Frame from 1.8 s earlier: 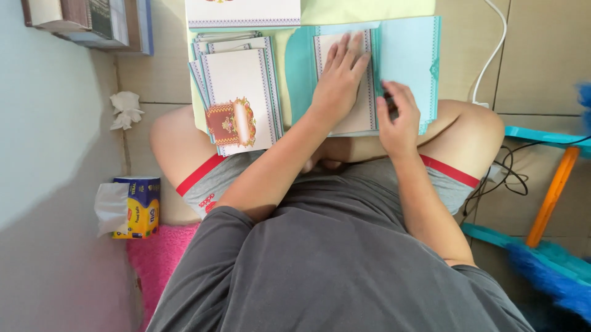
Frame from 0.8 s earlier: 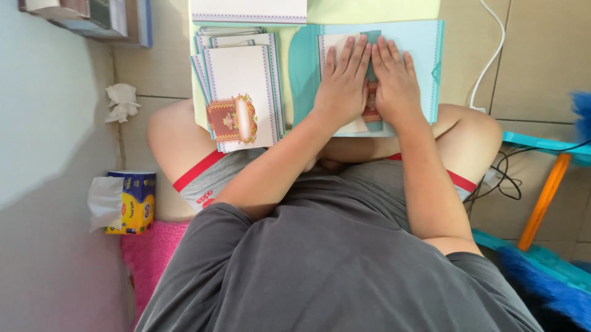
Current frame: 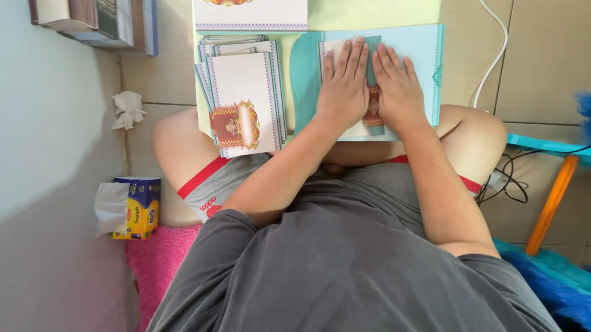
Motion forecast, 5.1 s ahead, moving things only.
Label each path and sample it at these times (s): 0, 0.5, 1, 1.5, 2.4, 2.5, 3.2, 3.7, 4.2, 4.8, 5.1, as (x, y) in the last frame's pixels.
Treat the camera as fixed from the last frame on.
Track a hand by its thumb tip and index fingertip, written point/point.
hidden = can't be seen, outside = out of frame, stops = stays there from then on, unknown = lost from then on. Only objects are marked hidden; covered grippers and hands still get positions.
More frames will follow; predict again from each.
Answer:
teal and white invitation card: (352, 87) (351, 84) (359, 86) (353, 87) (355, 87) (354, 89) (351, 87) (353, 87) (238, 109) stops
teal and white invitation card: (411, 65) (411, 65) (411, 65) (411, 65) (411, 65) (411, 65) (411, 65) (411, 65) (411, 65) (378, 85) (382, 87)
left hand: (364, 83)/(363, 46) (351, 79)/(354, 64) (369, 95)/(380, 83) (368, 92)/(379, 73) (364, 80)/(361, 46) (362, 81)/(360, 48) (360, 79)/(357, 45) (370, 78)/(358, 49) (230, 103)/(185, 75) (379, 103)/(384, 75) (380, 106)/(390, 77)
right hand: (384, 84)/(376, 54) (366, 124)/(383, 87) (399, 101)/(389, 82) (376, 125)/(377, 99) (379, 68)/(375, 37) (379, 76)/(376, 45) (376, 102)/(382, 77) (374, 115)/(379, 91) (359, 131)/(356, 107) (428, 99)/(444, 84) (432, 105)/(456, 80)

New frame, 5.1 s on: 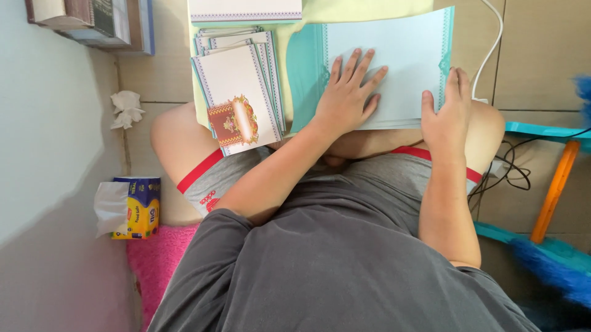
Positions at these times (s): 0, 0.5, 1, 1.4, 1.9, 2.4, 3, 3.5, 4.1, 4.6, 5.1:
teal and white invitation card: (377, 74) (348, 75) (345, 75) (347, 77) (346, 78) (348, 79) (356, 83) (364, 78) (352, 82) stops
left hand: (377, 96)/(386, 67) (337, 61)/(324, 28) (375, 62)/(381, 30) (371, 58)/(377, 23) (369, 56)/(375, 23) (372, 54)/(378, 22) (373, 88)/(382, 66) (346, 66)/(337, 23) (359, 76)/(365, 41) (361, 71)/(364, 36) (354, 71)/(357, 34)
right hand: (429, 93)/(451, 67) (384, 99)/(378, 78) (389, 79)/(384, 52) (388, 113)/(381, 84) (386, 62)/(385, 32) (387, 86)/(386, 57) (417, 77)/(410, 67) (392, 92)/(391, 65) (383, 67)/(376, 35) (383, 78)/(376, 47) (379, 113)/(378, 83)

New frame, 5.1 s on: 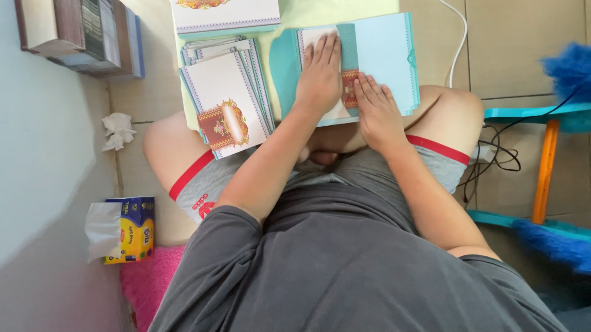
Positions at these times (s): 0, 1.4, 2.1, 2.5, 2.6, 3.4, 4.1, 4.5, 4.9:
teal and white invitation card: (331, 76) (333, 78) (332, 79) (332, 76) (332, 77) (335, 76) (329, 96) (263, 86) (225, 105)
teal and white invitation card: (383, 60) (383, 60) (383, 60) (383, 60) (383, 60) (383, 60) (383, 60) (383, 60) (350, 76)
left hand: (335, 74)/(334, 40) (345, 73)/(344, 43) (341, 69)/(333, 37) (340, 67)/(333, 35) (340, 66)/(332, 35) (340, 74)/(342, 52) (364, 82)/(346, 68) (252, 86)/(238, 73) (248, 90)/(212, 59)
right hand: (362, 108)/(357, 81) (359, 97)/(352, 71) (359, 99)/(354, 73) (357, 61)/(349, 33) (357, 69)/(351, 42) (354, 98)/(358, 92) (347, 129)/(345, 106) (351, 121)/(339, 108) (402, 86)/(422, 68)

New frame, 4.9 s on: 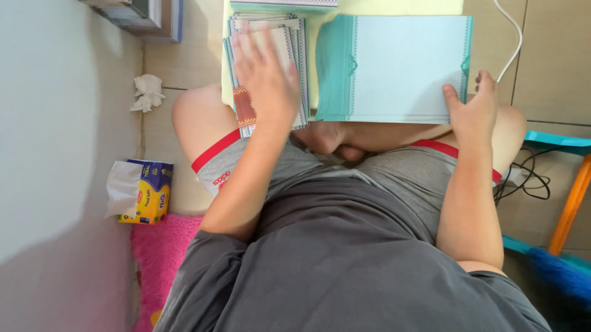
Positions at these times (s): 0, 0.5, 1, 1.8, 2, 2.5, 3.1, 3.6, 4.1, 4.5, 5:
teal and white invitation card: (397, 69) (407, 64) (383, 62) (374, 63) (371, 63) (375, 66) (374, 63) (378, 62) (379, 69) (374, 66) (425, 53)
left hand: (291, 68)/(263, 29) (390, 87)/(404, 63) (390, 50)/(386, 7) (397, 55)/(399, 20) (396, 55)/(398, 21) (398, 55)/(399, 19) (395, 51)/(397, 18) (392, 57)/(403, 20) (383, 86)/(406, 63) (385, 74)/(419, 57) (381, 42)/(371, 28)
right hand: (448, 89)/(473, 74) (443, 93)/(459, 70) (398, 105)/(400, 84) (408, 98)/(406, 69) (409, 87)/(406, 59) (409, 101)/(412, 73) (409, 111)/(412, 82) (404, 100)/(413, 82) (420, 104)/(425, 95) (400, 106)/(407, 91) (424, 88)/(444, 59)

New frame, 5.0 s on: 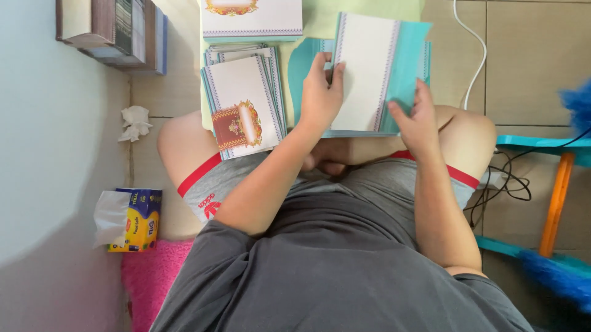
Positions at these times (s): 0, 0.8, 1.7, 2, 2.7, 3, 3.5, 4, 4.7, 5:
teal and white invitation card: (377, 74) (340, 92) (340, 92) (344, 91) (341, 90) (343, 94) (343, 92) (342, 91) (346, 90) (346, 86)
left hand: (344, 66)/(333, 54) (353, 91)/(352, 58) (352, 90)/(346, 57) (343, 87)/(349, 70) (354, 90)/(360, 63) (355, 87)/(350, 57) (353, 85)/(349, 56) (355, 83)/(349, 54) (345, 84)/(343, 54) (360, 81)/(345, 53)
right hand: (391, 104)/(406, 76) (369, 93)/(361, 64) (370, 130)/(367, 104) (371, 114)/(385, 76) (365, 122)/(366, 95) (370, 114)/(364, 90) (366, 76)/(361, 47) (369, 91)/(363, 66) (375, 127)/(381, 105) (361, 124)/(362, 102)

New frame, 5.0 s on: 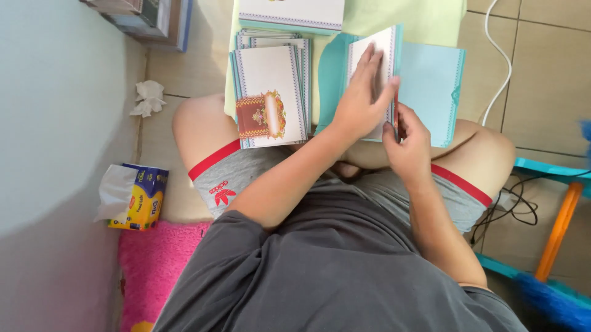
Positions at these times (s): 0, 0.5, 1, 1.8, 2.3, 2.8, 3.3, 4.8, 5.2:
teal and white invitation card: (373, 85) (276, 88) stops
teal and white invitation card: (425, 90) (425, 90) (399, 90) (378, 81) (371, 85) (370, 85) (373, 85) (442, 107) (396, 85)
left hand: (393, 82)/(381, 51) (263, 81)/(235, 45) (400, 110)/(413, 83) (392, 82)/(398, 50) (392, 79)/(396, 51) (390, 81)/(393, 48) (391, 80)/(392, 48) (423, 95)/(426, 85) (377, 84)/(369, 42)
right hand: (386, 126)/(390, 103) (423, 120)/(436, 101) (435, 120)/(456, 105) (398, 122)/(399, 105) (402, 87)/(403, 59) (411, 76)/(405, 48) (407, 99)/(406, 73) (472, 114)/(491, 100) (407, 114)/(415, 99)

